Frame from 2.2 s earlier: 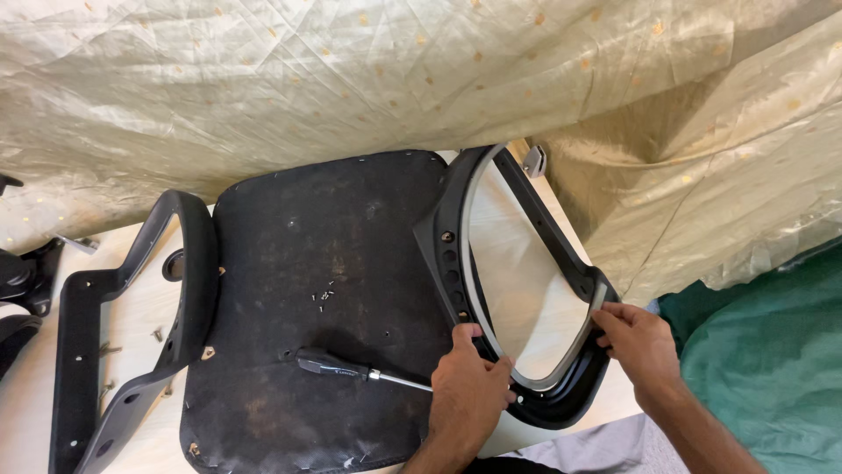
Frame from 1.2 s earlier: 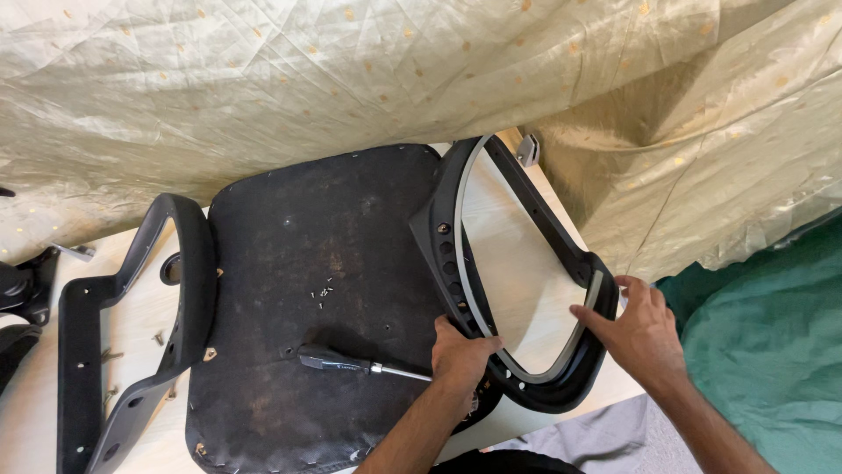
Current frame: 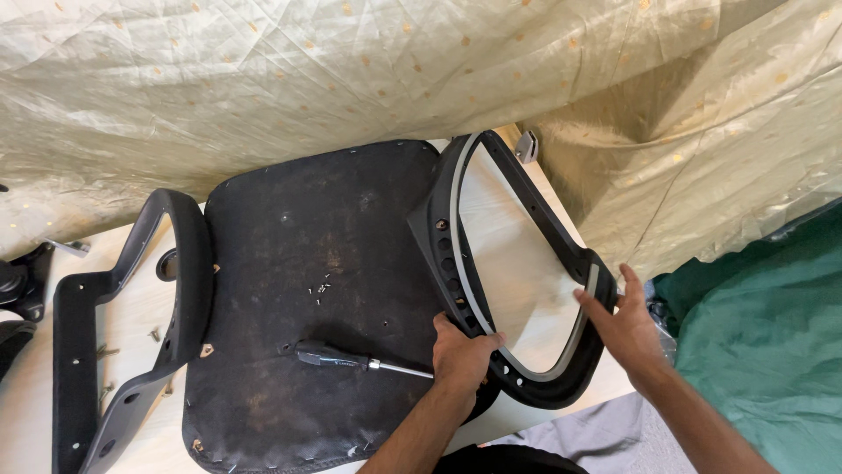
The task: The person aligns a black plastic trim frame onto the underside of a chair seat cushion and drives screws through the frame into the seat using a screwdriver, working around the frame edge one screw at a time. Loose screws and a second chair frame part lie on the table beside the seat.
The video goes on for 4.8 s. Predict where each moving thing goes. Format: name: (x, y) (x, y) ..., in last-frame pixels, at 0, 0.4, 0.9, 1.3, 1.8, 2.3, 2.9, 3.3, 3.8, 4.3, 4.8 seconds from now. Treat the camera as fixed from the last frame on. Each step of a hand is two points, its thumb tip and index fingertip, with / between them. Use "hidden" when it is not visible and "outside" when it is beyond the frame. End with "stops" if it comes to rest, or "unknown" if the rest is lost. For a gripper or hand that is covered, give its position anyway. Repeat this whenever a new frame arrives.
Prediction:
black armrest frame with grey trim: (451, 270) (450, 271) (451, 269) (416, 270) (392, 278) (333, 341) (280, 378) (294, 375) (294, 369) (294, 365) (304, 366)
left hand: (501, 339)/(456, 318) (500, 339)/(460, 319) (500, 338)/(463, 318) (476, 353)/(439, 341) (449, 351)/(417, 346) (367, 372)/(359, 375) (307, 395)/(319, 427) (246, 378)/(248, 426) (222, 241)/(213, 236) (227, 237)/(221, 229) (232, 229)/(234, 220)
right hand: (580, 295)/(626, 272) (595, 266)/(578, 283) (596, 261)/(586, 281) (583, 269)/(577, 288) (560, 264)/(560, 281) (497, 273)/(509, 291) (393, 261)/(408, 273) (398, 264)/(412, 281) (403, 258)/(419, 277) stops

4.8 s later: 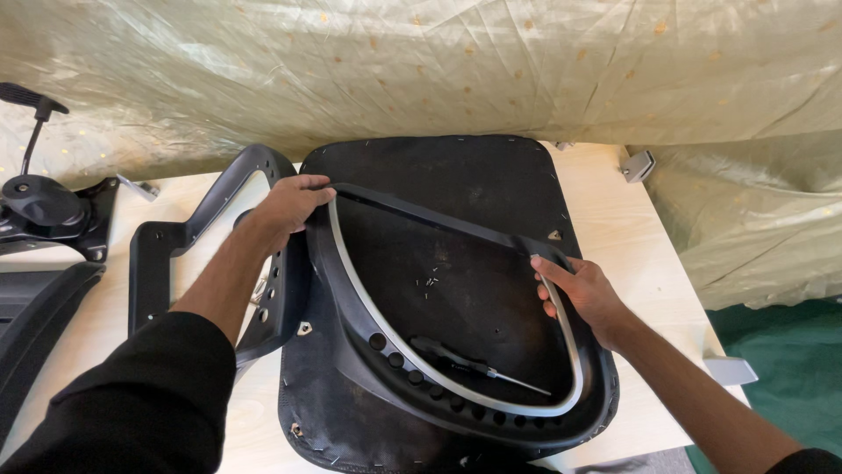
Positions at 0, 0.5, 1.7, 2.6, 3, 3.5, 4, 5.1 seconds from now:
black armrest frame with grey trim: (396, 355) (393, 352) (385, 342) (384, 343) (383, 342) (384, 342) (391, 349) (394, 351)
left hand: (331, 194)/(326, 184) (380, 288)/(369, 256) (488, 409)/(480, 395) (477, 403)/(472, 395) (479, 406)/(473, 398) (476, 391)/(468, 389) (509, 414)/(493, 407) (582, 386)/(568, 394)
right hand: (531, 261)/(541, 283) (530, 258)/(538, 279) (543, 274)/(560, 296) (541, 273)/(555, 298) (540, 275)/(555, 302) (541, 275)/(554, 302) (540, 276)/(552, 303) (548, 276)/(542, 289)

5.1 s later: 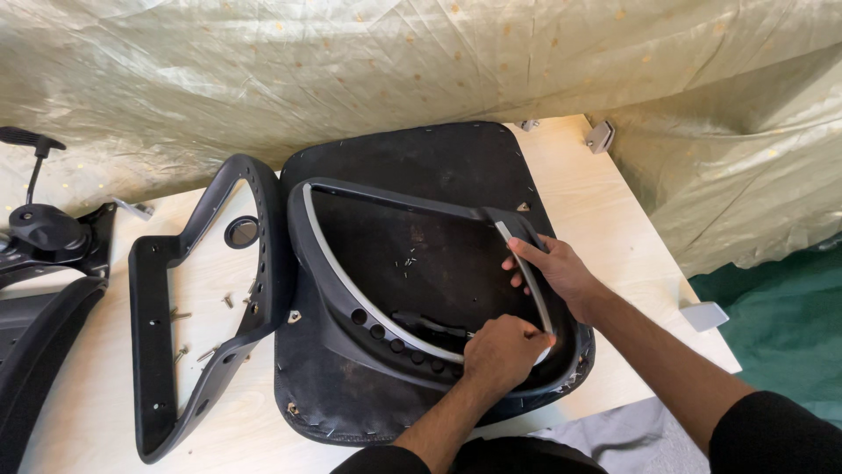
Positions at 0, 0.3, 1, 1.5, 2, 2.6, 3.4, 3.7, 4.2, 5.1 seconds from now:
black armrest frame with grey trim: (378, 328) (376, 328) (375, 328) (352, 324) (377, 396) (468, 196) (502, 232) (494, 225) stops
black-handled screwdriver: (447, 329) (447, 329) (447, 329) (447, 329) (447, 329) (447, 329) (407, 378) (426, 407) (417, 376) (394, 302)
left hand: (554, 338)/(544, 349) (550, 317)/(545, 332) (539, 308)/(535, 320) (435, 323)/(426, 318) (359, 333)/(335, 312) (385, 339)/(372, 328) (431, 397)/(405, 372) (434, 431)/(419, 404) (430, 393)/(424, 376) (407, 339)/(381, 341)
right hand: (511, 240)/(510, 255) (509, 241)/(507, 255) (516, 259)/(506, 257) (530, 268)/(510, 267) (476, 273)/(462, 269) (487, 237)/(494, 232) (432, 384)/(455, 358) (426, 373)/(442, 353) (431, 393)/(432, 366) (408, 284)/(410, 276)

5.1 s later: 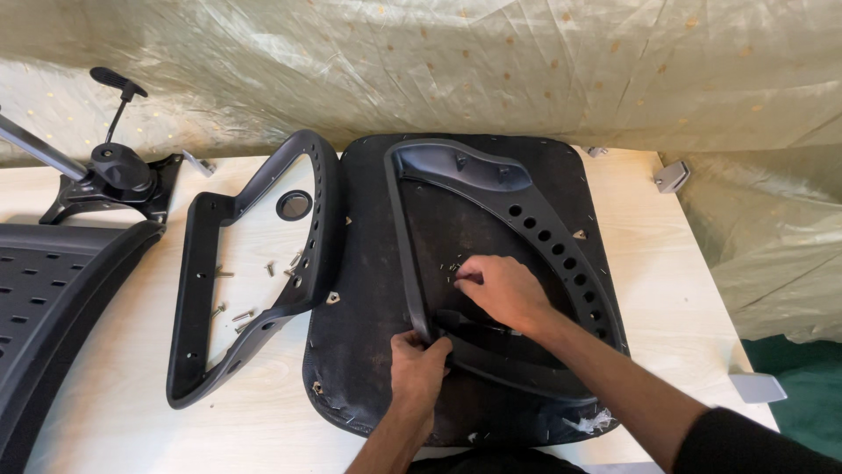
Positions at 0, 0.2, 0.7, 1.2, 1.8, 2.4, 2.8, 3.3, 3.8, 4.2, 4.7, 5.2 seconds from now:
black armrest frame with grey trim: (553, 244) (549, 238) (549, 238) (551, 242) (551, 243) (553, 244) (553, 242) (556, 244) (553, 241) (551, 240) (546, 238) (514, 201)
black-handled screwdriver: (484, 327) (484, 327) (484, 327) (484, 327) (484, 327) (484, 327) (484, 327) (474, 274) (464, 277) (447, 271) (462, 263) (488, 263)
small metal screw: hidden (445, 277) (446, 303) hidden hidden hidden hidden (435, 315) stops
left hand: (450, 338)/(421, 335) (456, 337)/(454, 343) (455, 339)/(455, 344) (456, 349)/(450, 349) (458, 351)/(451, 347) (460, 349)/(450, 344) (448, 341)/(439, 346) (446, 327)/(414, 324) (441, 326)/(442, 328) (444, 324)/(445, 327) (442, 323)/(444, 336) (446, 328)/(443, 328)
right hand: (459, 285)/(462, 277) (447, 281)/(455, 277) (453, 304)/(452, 302) (451, 335)/(456, 332) (454, 334)/(452, 329) (454, 330)/(456, 330) (468, 300)/(472, 294) (471, 284)/(481, 257) (464, 267)/(468, 254) (449, 268)/(455, 251) (463, 257)/(465, 244) (497, 246)/(492, 245)

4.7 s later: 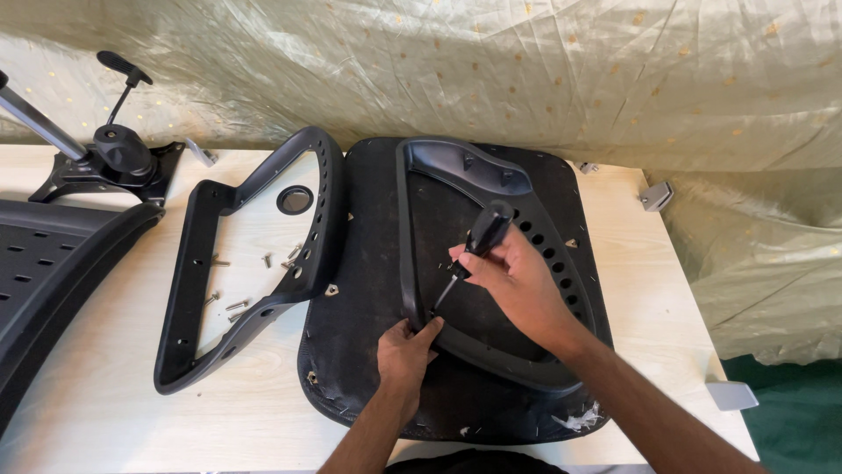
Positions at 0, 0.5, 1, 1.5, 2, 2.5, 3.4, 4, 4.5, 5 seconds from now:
black armrest frame with grey trim: (542, 245) (513, 208) (529, 229) (518, 215) (541, 244) stops
black-handled screwdriver: (470, 257) (490, 261) (502, 276) (534, 236) (456, 307) (431, 292) (431, 292) (431, 292) (431, 292) (453, 302)
right hand: (467, 255)/(468, 243) (498, 248)/(492, 247) (511, 260)/(506, 268) (516, 233)/(521, 221) (455, 313)/(454, 296) (444, 322)/(434, 318) (438, 313)/(444, 315) (438, 314)/(443, 317) (436, 313)/(441, 314) (452, 317)/(457, 290)

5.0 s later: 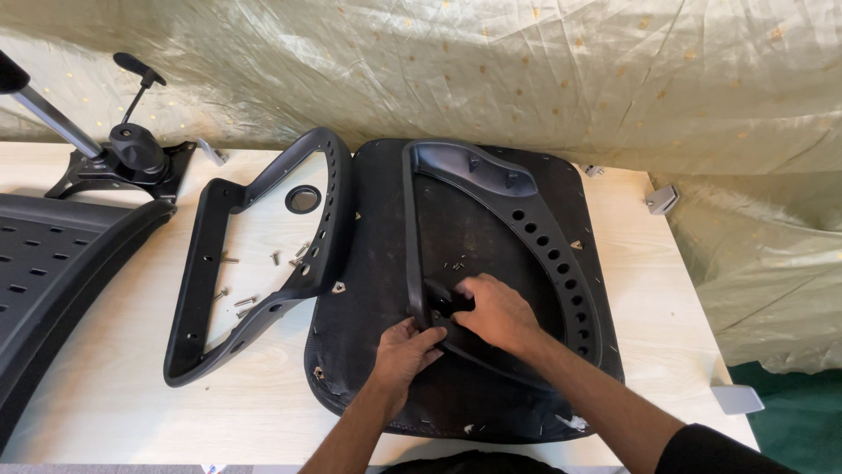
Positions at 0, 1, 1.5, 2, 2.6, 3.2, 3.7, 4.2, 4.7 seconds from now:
black-handled screwdriver: (457, 302) (451, 256) (440, 258) (447, 259) (452, 259) (448, 264) (434, 266) (419, 265) (436, 268)
right hand: (456, 316)/(460, 290) (447, 267)/(448, 252) (438, 274)/(437, 258) (446, 277)/(439, 261) (450, 277)/(441, 262) (441, 288)/(451, 276) (431, 291)/(436, 262) (422, 287)/(423, 274) (438, 291)/(422, 280)

